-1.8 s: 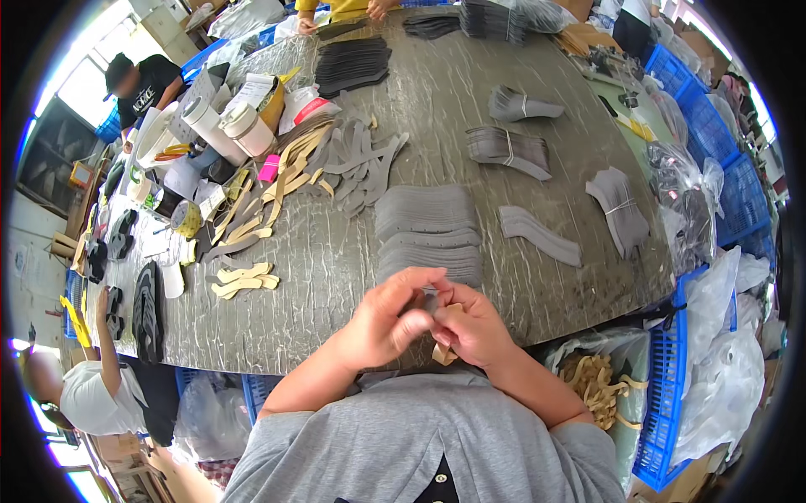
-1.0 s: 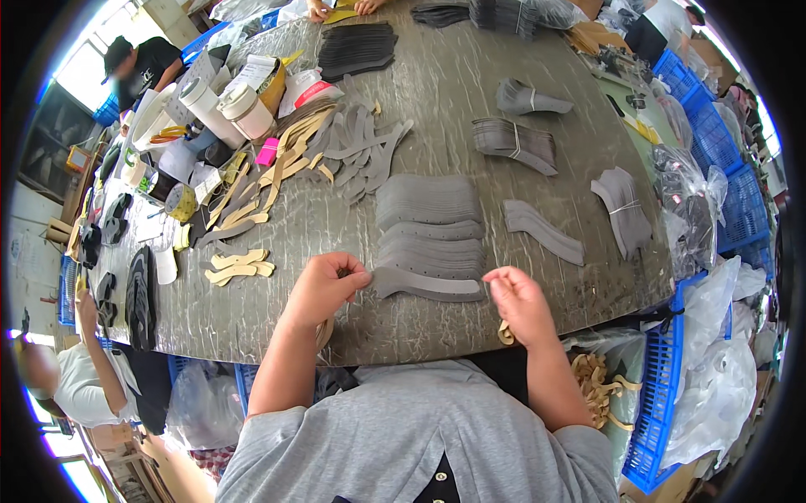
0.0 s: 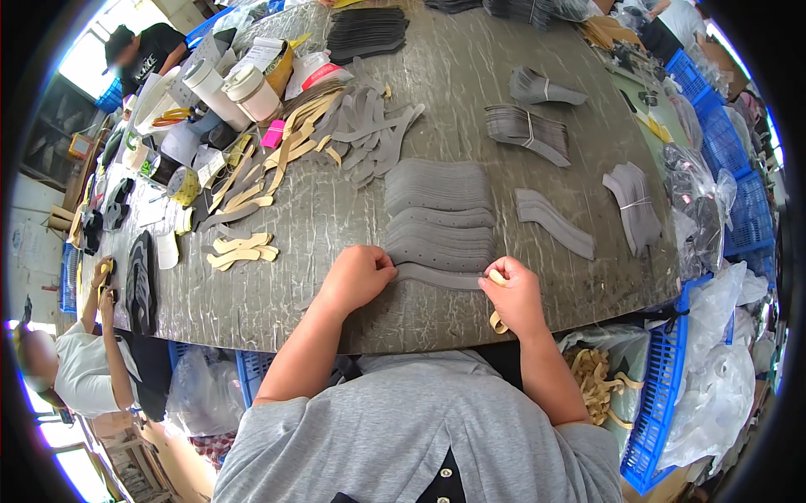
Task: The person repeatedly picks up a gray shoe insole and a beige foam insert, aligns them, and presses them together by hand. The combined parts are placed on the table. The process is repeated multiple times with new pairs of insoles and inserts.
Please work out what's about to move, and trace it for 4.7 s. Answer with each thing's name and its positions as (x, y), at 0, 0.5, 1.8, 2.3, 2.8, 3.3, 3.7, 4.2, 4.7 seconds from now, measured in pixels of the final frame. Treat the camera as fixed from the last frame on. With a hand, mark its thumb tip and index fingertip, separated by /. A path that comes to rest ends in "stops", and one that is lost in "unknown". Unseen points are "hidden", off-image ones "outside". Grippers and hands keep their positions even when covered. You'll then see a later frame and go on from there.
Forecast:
gray curved strip: (437, 277) (438, 276) (442, 221) stops
gray curved strip: hidden hidden (367, 305) (375, 305) (369, 304) (442, 299) (453, 267) (442, 296) (436, 295)
beige backing paper strips: (497, 306) (495, 283) hidden hidden (455, 349) (448, 334) (518, 301) (502, 329) (489, 325)
left hand: (393, 272)/(386, 270) (393, 272)/(385, 269) (472, 331)/(469, 250) (466, 365)/(477, 270) (461, 360)/(470, 258) (431, 282)/(440, 244) (406, 270)/(396, 266) (385, 281)/(381, 281) (388, 281)/(384, 280)
right hand: (482, 280)/(490, 277) (482, 281)/(494, 276) (430, 313)/(425, 299) (428, 316)/(423, 315) (430, 311)/(425, 307) (455, 285)/(455, 288) (549, 250)/(544, 254) (493, 305)/(498, 300) (478, 309)/(484, 304)

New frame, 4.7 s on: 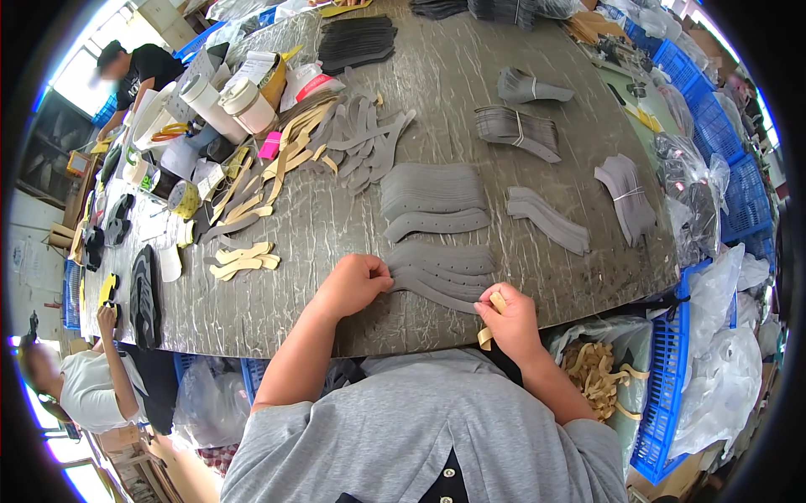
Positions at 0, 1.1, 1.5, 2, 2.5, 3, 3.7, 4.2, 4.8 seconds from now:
gray curved strip: (435, 293) (435, 290) (434, 288) (442, 286) (438, 223) stops
gray curved strip: hidden hidden hidden hidden (545, 225) (373, 297) (469, 301) (437, 285) (437, 287)
beige backing paper strips: (490, 322) (486, 324) (485, 331) (510, 318) (581, 280) (460, 338) (496, 305) hidden hidden
left hand: (388, 284)/(384, 283) (389, 282)/(383, 280) (390, 281)/(383, 278) (390, 281)/(384, 282) (397, 255)/(397, 232) (478, 331)/(481, 261) (442, 294)/(438, 290) (376, 274)/(373, 274) (388, 281)/(383, 279)
right hand: (477, 306)/(484, 301) (479, 294)/(487, 291) (476, 293)/(484, 287) (496, 284)/(495, 278) (577, 242)/(583, 234) (439, 309)/(438, 308) (520, 275)/(518, 275) (582, 332)/(588, 334) (480, 297)/(489, 295)

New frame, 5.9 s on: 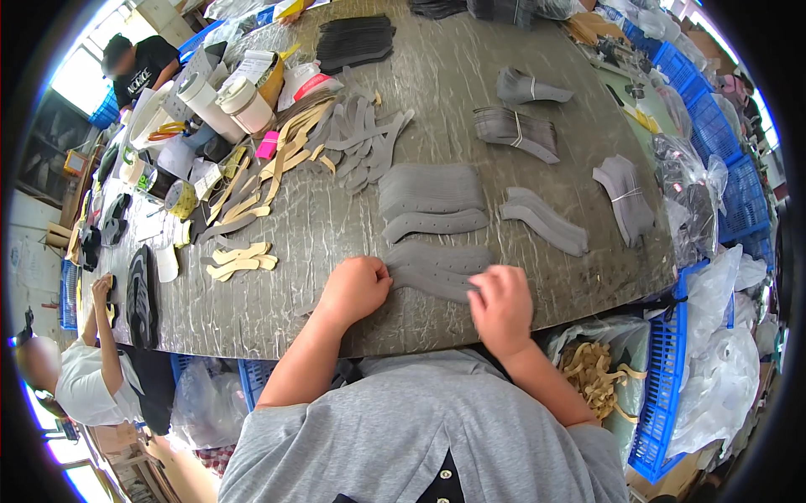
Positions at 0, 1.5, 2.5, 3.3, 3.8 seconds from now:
gray curved strip: (433, 284) (436, 223) stops
gray curved strip: hidden (360, 298) (437, 273) (435, 283) (434, 281)
beige backing paper strips: hidden hidden (531, 278) (494, 281) (488, 278)
left hand: (389, 282)/(380, 279) (467, 354)/(471, 259) (380, 272)/(371, 272) (389, 280)/(382, 279) (390, 280)/(381, 279)
right hand: (465, 299)/(472, 279) (433, 308)/(425, 304) (562, 246)/(566, 246) (473, 286)/(481, 276) (472, 282)/(482, 273)

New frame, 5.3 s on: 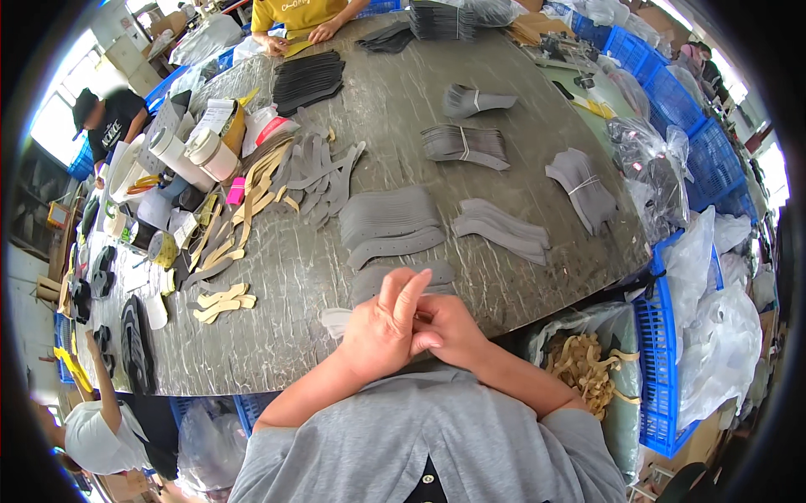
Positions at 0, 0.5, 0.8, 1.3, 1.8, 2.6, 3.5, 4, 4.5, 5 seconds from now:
gray curved strip: (336, 322) (335, 321) (407, 308) (405, 294) (402, 301) (404, 299) (408, 294) (395, 245) stops
gray curved strip: hidden hidden hidden hidden hidden hidden hidden (461, 253) (491, 211) (326, 317)
beige backing paper strips: hidden hidden (427, 357) (472, 282) (471, 316) (462, 293) (482, 298) (523, 287) (547, 270) (523, 274)
left hand: (444, 344)/(425, 273) (441, 362)/(426, 278) (424, 334)/(416, 279) (370, 303)/(365, 303) (352, 300)/(350, 302) (362, 303)/(356, 301) (361, 301)/(354, 299) (355, 289)/(350, 276) (403, 305)/(392, 276) (436, 356)/(423, 270)
right hand: (405, 326)/(400, 317) (401, 329)/(393, 325) (404, 325)/(404, 328) (491, 252)/(484, 263) (455, 300)/(456, 295) (446, 298)/(454, 290) (459, 282)/(465, 280) (509, 258)/(509, 255) (505, 228)/(508, 217) (395, 318)/(385, 315)

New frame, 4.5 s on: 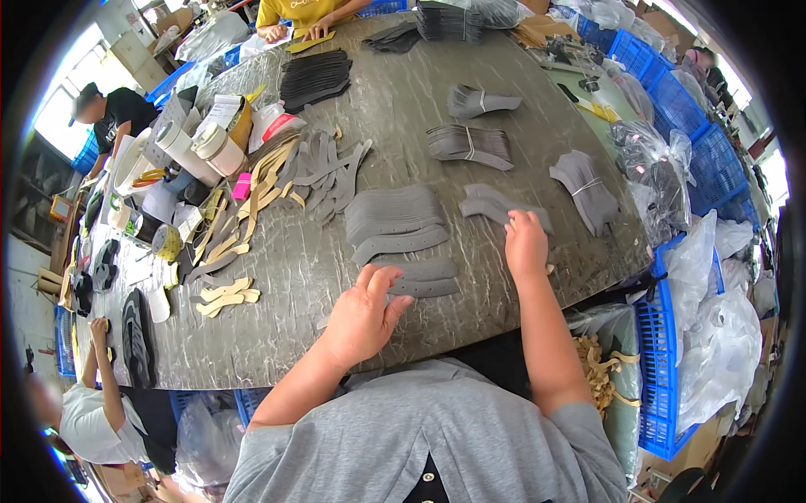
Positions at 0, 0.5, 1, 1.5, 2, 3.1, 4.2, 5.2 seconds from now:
gray curved strip: (494, 210) (330, 311) (341, 317) (427, 308) (404, 302) (406, 290) (400, 242) (400, 242)
gray curved strip: hidden hidden hidden hidden hidden hidden (496, 206) (347, 306)
beige backing paper strips: (548, 269) (525, 273) (494, 278) (455, 283) (506, 330) (469, 309) hidden (429, 316)
left hand: (405, 301)/(395, 273) (438, 352)/(426, 266) (435, 350)/(426, 274) (389, 302)/(383, 296) (351, 305)/(345, 306) (363, 292)/(358, 291) (386, 285)/(374, 250) (432, 357)/(419, 264)
right hand: (507, 228)/(510, 216) (397, 314)/(388, 311) (402, 319)/(399, 322) (453, 281)/(441, 278) (484, 305)/(481, 302) (449, 287)/(453, 276) (519, 223)/(526, 214) (400, 314)/(395, 313)

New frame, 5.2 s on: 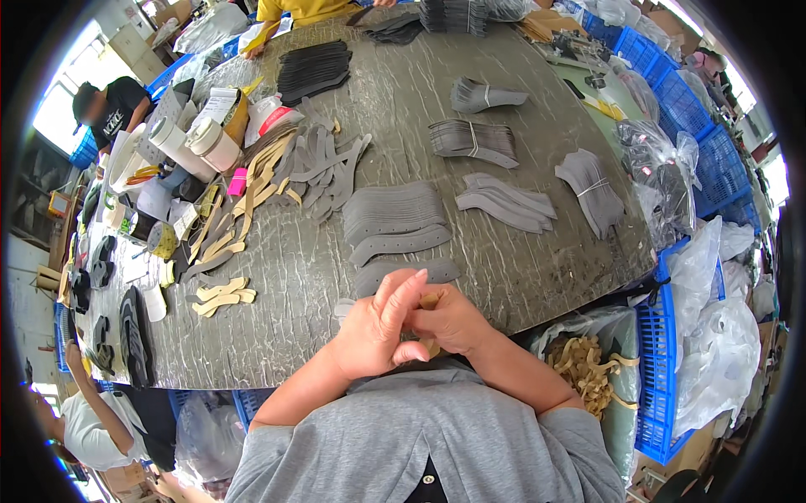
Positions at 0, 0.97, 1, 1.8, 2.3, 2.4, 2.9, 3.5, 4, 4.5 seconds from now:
gray curved strip: (345, 309) (404, 346) (405, 347) (408, 279) (409, 278) (409, 278) (407, 278) (405, 273) (402, 243) (402, 243)
gray curved strip: hidden hidden hidden hidden hidden hidden hidden hidden (329, 309) (401, 295)
beige backing paper strips: (429, 321) (426, 313) (425, 313) (474, 302) (475, 307) (475, 307) (475, 312) hidden hidden (424, 330)
left hand: (432, 365)/(421, 269) (402, 313)/(415, 294) (401, 311)/(410, 294) (362, 289)/(358, 290) (365, 289)/(357, 291) (365, 289)/(357, 292) (367, 289)/(358, 289) (374, 288)/(369, 277) (432, 335)/(407, 256) (404, 297)/(403, 264)
right hand: (400, 319)/(394, 317) (419, 298)/(406, 301) (424, 293)/(411, 296) (452, 272)/(459, 267) (451, 271)/(458, 266) (451, 271)/(458, 265) (452, 271)/(463, 266) (437, 272)/(442, 268) (419, 287)/(412, 280) (416, 291)/(411, 291)

